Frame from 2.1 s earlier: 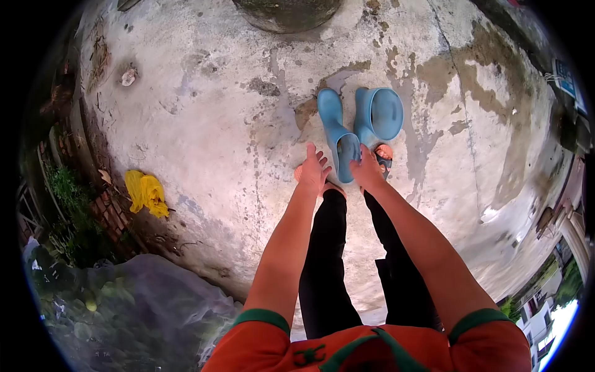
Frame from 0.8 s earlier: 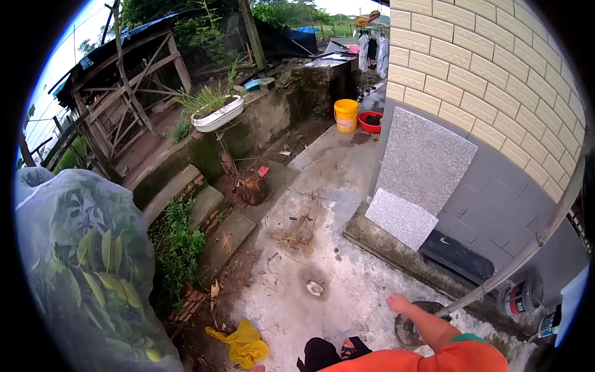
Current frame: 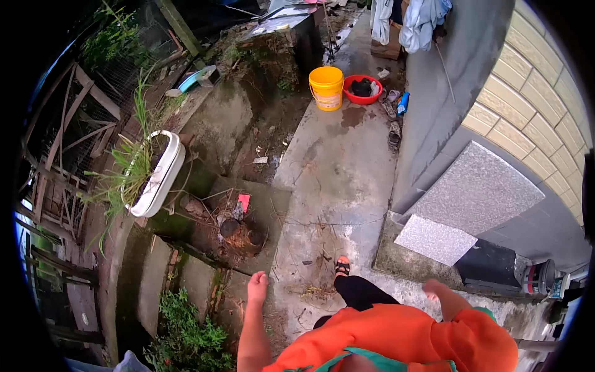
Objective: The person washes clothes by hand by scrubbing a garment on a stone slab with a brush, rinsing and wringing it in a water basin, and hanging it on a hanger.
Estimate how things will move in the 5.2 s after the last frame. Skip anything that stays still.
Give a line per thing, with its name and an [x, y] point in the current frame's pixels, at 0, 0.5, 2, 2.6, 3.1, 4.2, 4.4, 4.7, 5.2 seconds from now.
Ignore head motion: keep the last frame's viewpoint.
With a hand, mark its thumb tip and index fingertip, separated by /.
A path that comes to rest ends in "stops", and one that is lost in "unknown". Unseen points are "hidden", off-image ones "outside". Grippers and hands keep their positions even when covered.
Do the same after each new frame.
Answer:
yellow plastic bucket: [326, 88] [326, 88] [323, 91] [308, 102] [303, 101] stops
dark navy garment: [359, 88] [359, 88] [359, 88] [359, 88] [354, 58] [322, 20] [310, 16] [296, 8] [282, 11]
left hand: [263, 275]/[264, 273] [255, 226]/[256, 232] [317, 86]/[315, 87] [304, 97]/[301, 99] [343, 64]/[345, 72] [323, 5]/[321, 10] outside/[307, 2] outside [280, 4]/[279, 4]
right hand: [424, 289]/[425, 294] [356, 141]/[357, 145] [363, 83]/[365, 82] [357, 90]/[358, 92] [359, 56]/[357, 57] [373, 50]/[373, 52] [382, 55]/[383, 58] [373, 58]/[375, 59] [351, 33]/[351, 36]

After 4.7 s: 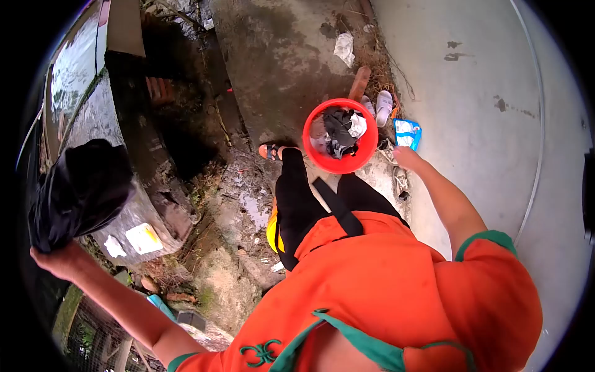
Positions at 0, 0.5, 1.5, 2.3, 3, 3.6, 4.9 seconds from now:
dark navy garment: [82, 191] [66, 195] [59, 161] [73, 175] [93, 142] [92, 144] [88, 146]
left hand: [37, 236]/[38, 227] [55, 224]/[55, 221] [59, 185]/[59, 181] [75, 172]/[79, 170] [78, 184]/[83, 183] [75, 161]/[81, 164] [74, 162]/[78, 164]
right hand: [393, 155]/[394, 153] [319, 95]/[320, 99] [53, 124]/[55, 125] [80, 164]/[77, 165] [84, 173]/[84, 172] [78, 161]/[78, 163] [74, 165]/[80, 164]

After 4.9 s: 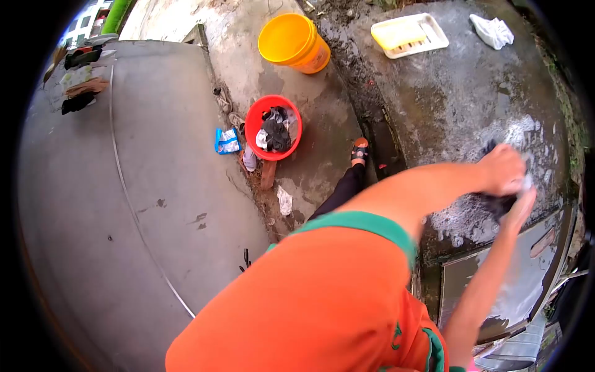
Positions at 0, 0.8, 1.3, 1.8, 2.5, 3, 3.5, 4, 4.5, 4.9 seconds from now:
dark navy garment: [500, 191] [500, 167] [495, 196] [490, 205] [496, 192] [507, 196] [500, 201] [505, 195] [495, 200] [493, 198]
left hand: [516, 191]/[515, 182] [529, 169]/[524, 165] [522, 182]/[516, 180] [520, 194]/[514, 189] [532, 173]/[525, 167] [540, 180]/[534, 174] [529, 194]/[529, 185] [524, 190]/[526, 183] [517, 193]/[516, 185] [516, 189]/[517, 179]
right hand: [527, 185]/[524, 177] [533, 176]/[528, 173] [528, 185]/[523, 181] [526, 196]/[528, 192] [529, 181]/[533, 174] [534, 187]/[535, 185] [523, 196]/[524, 193] [528, 191]/[529, 193] [519, 199]/[520, 195] [524, 188]/[525, 182]

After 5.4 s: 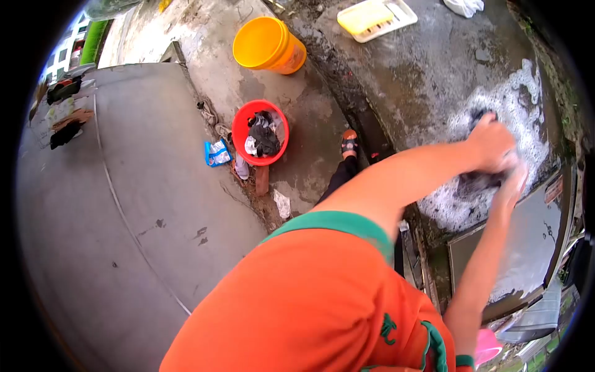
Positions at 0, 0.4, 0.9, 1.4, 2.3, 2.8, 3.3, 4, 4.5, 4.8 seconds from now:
dark navy garment: [483, 172] [492, 167] [482, 170] [480, 183] [489, 172] [481, 175] [482, 168] [482, 176] [487, 176] [497, 160]
left hand: [512, 163]/[509, 150] [512, 145]/[511, 135] [501, 153]/[500, 150] [492, 179]/[493, 167] [502, 172]/[505, 164] [494, 166]/[487, 160] [502, 154]/[503, 145] [503, 167]/[509, 156] [502, 163]/[506, 159] [512, 148]/[518, 134]
right hand: [521, 164]/[516, 155] [515, 142]/[512, 136] [516, 150]/[509, 148] [497, 179]/[509, 176] [508, 178]/[509, 177] [481, 170]/[496, 170] [490, 160]/[504, 159] [498, 169]/[510, 163] [514, 168]/[513, 160] [519, 154]/[524, 150]

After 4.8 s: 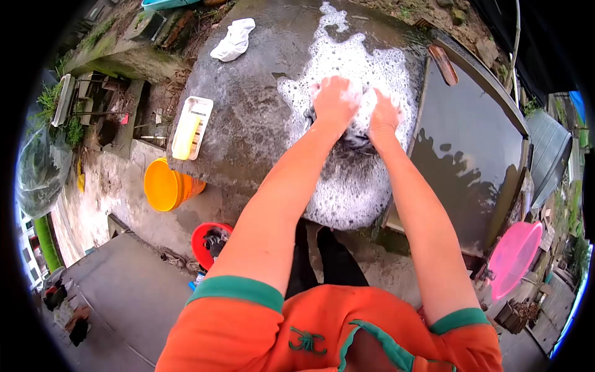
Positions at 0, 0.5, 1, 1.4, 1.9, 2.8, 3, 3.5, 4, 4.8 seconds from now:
dark navy garment: [355, 128] [353, 131] [350, 138] [342, 133] [320, 114] [342, 165] [338, 171] [312, 142] [337, 163] [289, 166]
left hand: [355, 106]/[349, 89] [349, 107]/[345, 92] [350, 121]/[346, 110] [314, 104]/[314, 109] [200, 103]/[205, 85] [302, 156]/[291, 125] [364, 150]/[354, 128] unknown
right hand: [368, 101]/[372, 90] [366, 107]/[365, 94] [346, 133]/[358, 116] [363, 109]/[376, 99] [416, 138]/[414, 134] [392, 187]/[389, 178] [408, 192]/[402, 183] [443, 181]/[436, 169] [287, 156]/[369, 81] [374, 201]/[376, 160]

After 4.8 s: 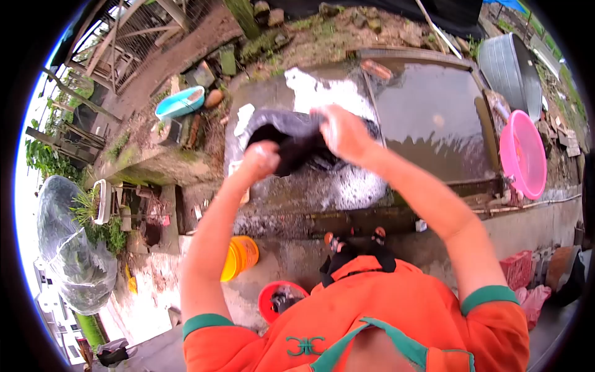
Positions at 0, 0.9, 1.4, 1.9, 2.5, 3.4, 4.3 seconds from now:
dark navy garment: [297, 141] [317, 165] [308, 154] [319, 148] [310, 150] [319, 156] [309, 153]
left hand: [275, 159]/[274, 155] [339, 185]/[342, 174] [326, 171]/[324, 158] [280, 184]/[277, 188] [285, 207]/[283, 207] [277, 204]/[272, 202] [267, 188]/[262, 185]
right hand: [326, 125]/[315, 110] [331, 153]/[326, 157] [362, 65]/[362, 71] [319, 182]/[321, 184] [316, 156]/[309, 160] [344, 171]/[346, 169] [368, 159]/[368, 157]

